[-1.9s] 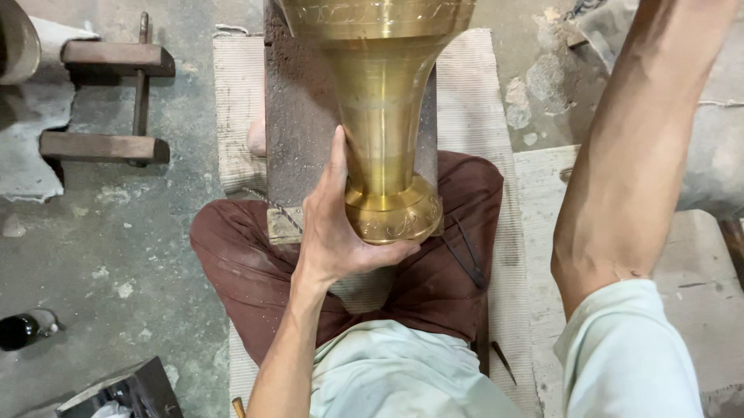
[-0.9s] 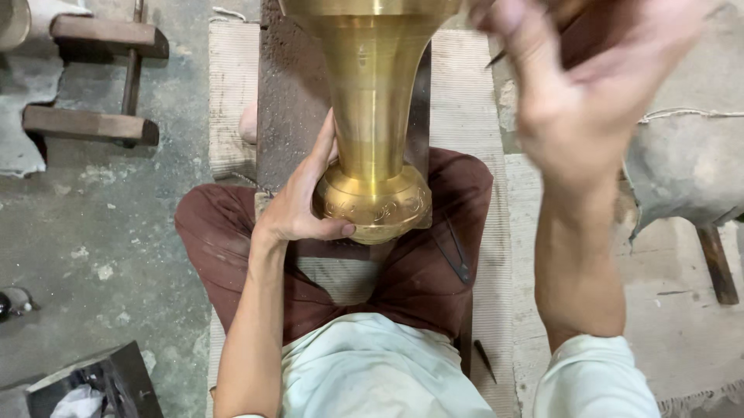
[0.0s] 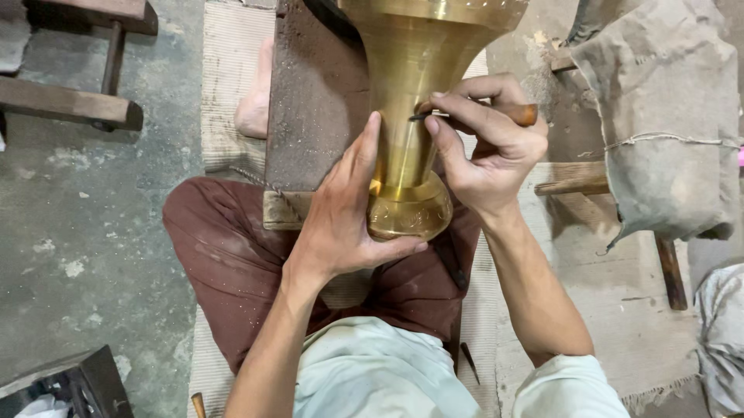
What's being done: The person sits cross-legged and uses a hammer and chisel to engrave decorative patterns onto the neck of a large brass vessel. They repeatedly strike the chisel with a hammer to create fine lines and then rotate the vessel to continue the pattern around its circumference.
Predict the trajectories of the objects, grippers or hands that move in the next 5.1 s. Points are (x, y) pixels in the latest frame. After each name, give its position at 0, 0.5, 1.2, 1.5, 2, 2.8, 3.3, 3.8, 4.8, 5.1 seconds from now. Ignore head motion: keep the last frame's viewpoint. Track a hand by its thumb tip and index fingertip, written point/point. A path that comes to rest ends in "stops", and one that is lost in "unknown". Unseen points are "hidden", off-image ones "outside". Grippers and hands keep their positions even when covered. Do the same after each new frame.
large engraved brass vessel: (418, 64) (425, 66) (424, 69) (423, 74) (420, 74) (418, 74) (415, 70) (412, 72) (408, 74) (404, 74)
wooden-handled engraving chisel: (477, 116) (485, 120) (482, 125) (481, 126) (481, 124) (478, 119) (477, 123) (472, 126) (466, 134) (464, 136)
left hand: (428, 248)/(370, 116) (431, 251)/(376, 116) (393, 139)/(387, 88) (386, 138)/(385, 88) (387, 134)/(384, 86) (385, 133)/(381, 83) (382, 131)/(380, 81) (378, 134)/(375, 80) (368, 136)/(363, 83) (366, 137)/(362, 84)
right hand: (428, 116)/(438, 95) (437, 117)/(448, 107) (426, 116)/(439, 120) (423, 118)/(435, 127) (426, 118)/(435, 122) (437, 123)/(435, 129) (428, 127)/(433, 136) (426, 130)/(431, 142) (419, 143)/(429, 154) (410, 146)/(428, 155)

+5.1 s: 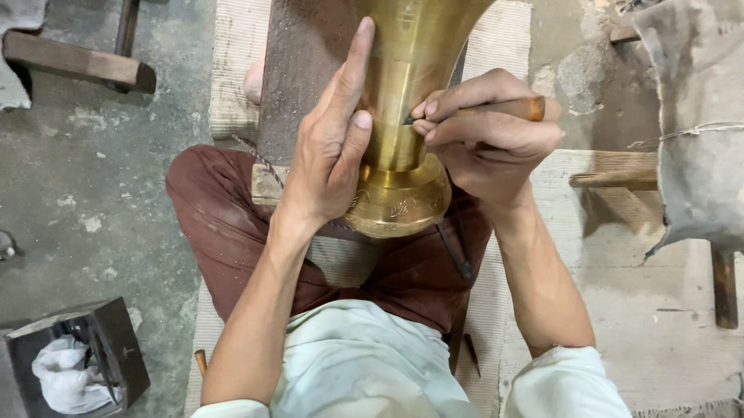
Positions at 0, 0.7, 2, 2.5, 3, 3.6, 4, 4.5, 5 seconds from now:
large engraved brass vessel: (412, 35) (406, 38) (409, 25) (406, 19) (419, 19) (415, 27) stops
wooden-handled engraving chisel: (477, 114) (476, 122) hidden hidden outside (487, 119) (499, 110) (497, 105) (499, 104)
left hand: (366, 109)/(359, 46) (365, 113)/(349, 48) (374, 115)/(355, 39) (394, 153)/(343, 20) (389, 146)/(350, 14) (385, 171)/(342, 38) (379, 176)/(341, 40) (378, 176)/(340, 41) (372, 129)/(342, 44)
right hand: (414, 122)/(433, 134) (422, 135)/(437, 151) unknown

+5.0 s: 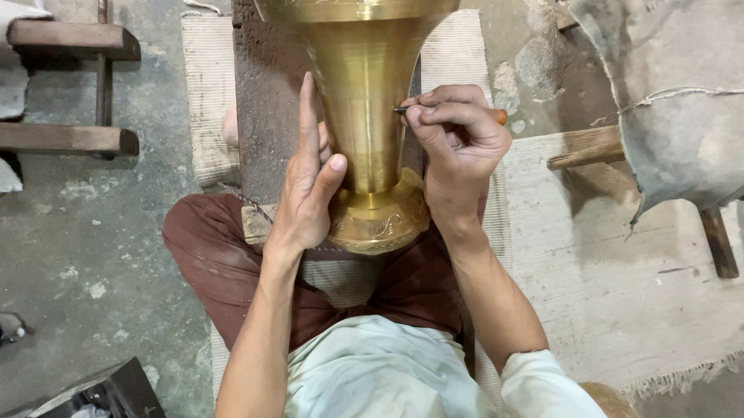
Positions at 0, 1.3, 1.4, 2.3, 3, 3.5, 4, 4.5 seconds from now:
wooden-handled engraving chisel: (451, 113) (453, 126) (453, 124) (452, 143) (454, 147) (453, 152) (452, 158) (448, 163)
left hand: (340, 156)/(300, 84) (342, 150)/(304, 85) (342, 149)/(304, 85) (346, 148)/(306, 84) (347, 148)/(309, 85) (349, 146)/(311, 82) stops
right hand: (414, 112)/(420, 115) (411, 125)/(421, 137) (413, 125)/(421, 135) (408, 142)/(418, 160) (410, 145)/(420, 163) (408, 150)/(418, 169) (404, 154)/(415, 172) (398, 161)/(408, 179)

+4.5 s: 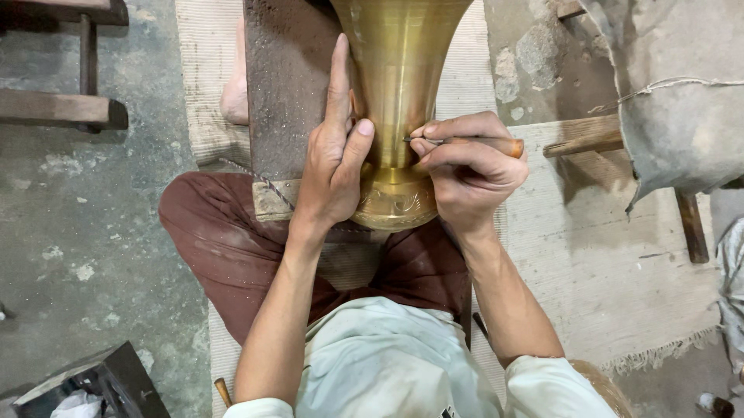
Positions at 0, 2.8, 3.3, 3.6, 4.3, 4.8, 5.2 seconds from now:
large engraved brass vessel: (399, 29) (373, 27) (384, 26) (391, 24) (403, 25) (401, 27) (396, 28)
wooden-handled engraving chisel: (465, 143) hidden (451, 77) (457, 75) (469, 79) (467, 80) (464, 85)
left hand: (369, 121)/(330, 48) (360, 112)/(304, 38) (366, 112)/(311, 31) (372, 113)/(318, 29) (376, 107)/(331, 34) (375, 107)/(328, 33) (372, 109)/(325, 37)

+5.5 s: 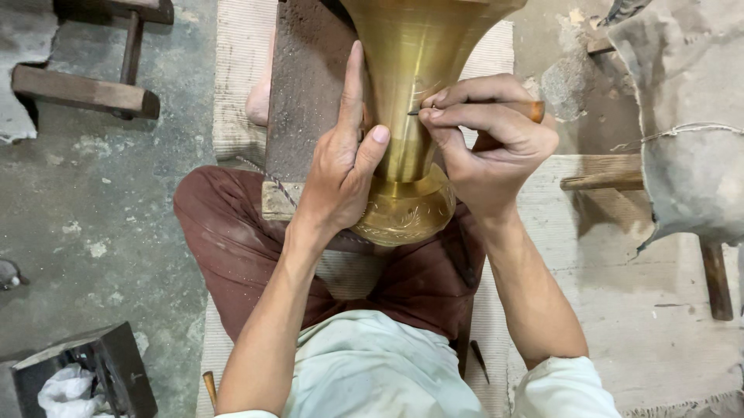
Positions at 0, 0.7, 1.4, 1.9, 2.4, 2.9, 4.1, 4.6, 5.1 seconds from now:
large engraved brass vessel: (418, 49) (408, 50) (399, 47) stops
wooden-handled engraving chisel: (478, 111) (470, 117) (465, 123) (462, 125) (464, 130) (462, 134) hidden hidden hidden
left hand: (384, 128)/(347, 55) (378, 130)/(336, 60) (370, 128)/(329, 58) (364, 128)/(325, 60) (366, 129)/(327, 57) (363, 130)/(324, 62) (372, 128)/(324, 53) (364, 124)/(331, 42) (364, 120)/(341, 52)
right hand: (425, 110)/(434, 113) (418, 119)/(426, 128) (414, 132)/(427, 139) (414, 134)/(426, 143) (417, 140)/(430, 150) (414, 149)/(432, 154) unknown

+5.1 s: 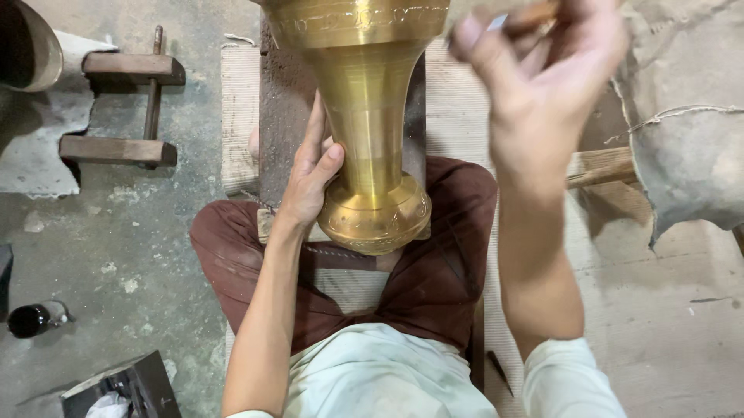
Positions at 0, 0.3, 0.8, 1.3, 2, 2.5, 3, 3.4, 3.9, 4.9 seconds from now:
large engraved brass vessel: (364, 81) (362, 83) (363, 86) (364, 86) (369, 86) (370, 86) (375, 84) (376, 82) (377, 79) (381, 75)
wooden-handled engraving chisel: hidden (441, 127) (444, 124) (446, 124) (448, 129) (448, 137) (448, 144) (449, 148) (446, 158) (442, 169)
left hand: (341, 147)/(321, 91) (335, 150)/(318, 95) (331, 137)/(325, 87) (330, 133)/(326, 92) (336, 134)/(329, 91) (337, 133)/(329, 91) (340, 131)/(333, 87) (342, 130)/(334, 89) (342, 130)/(334, 88) (346, 125)/(340, 82)

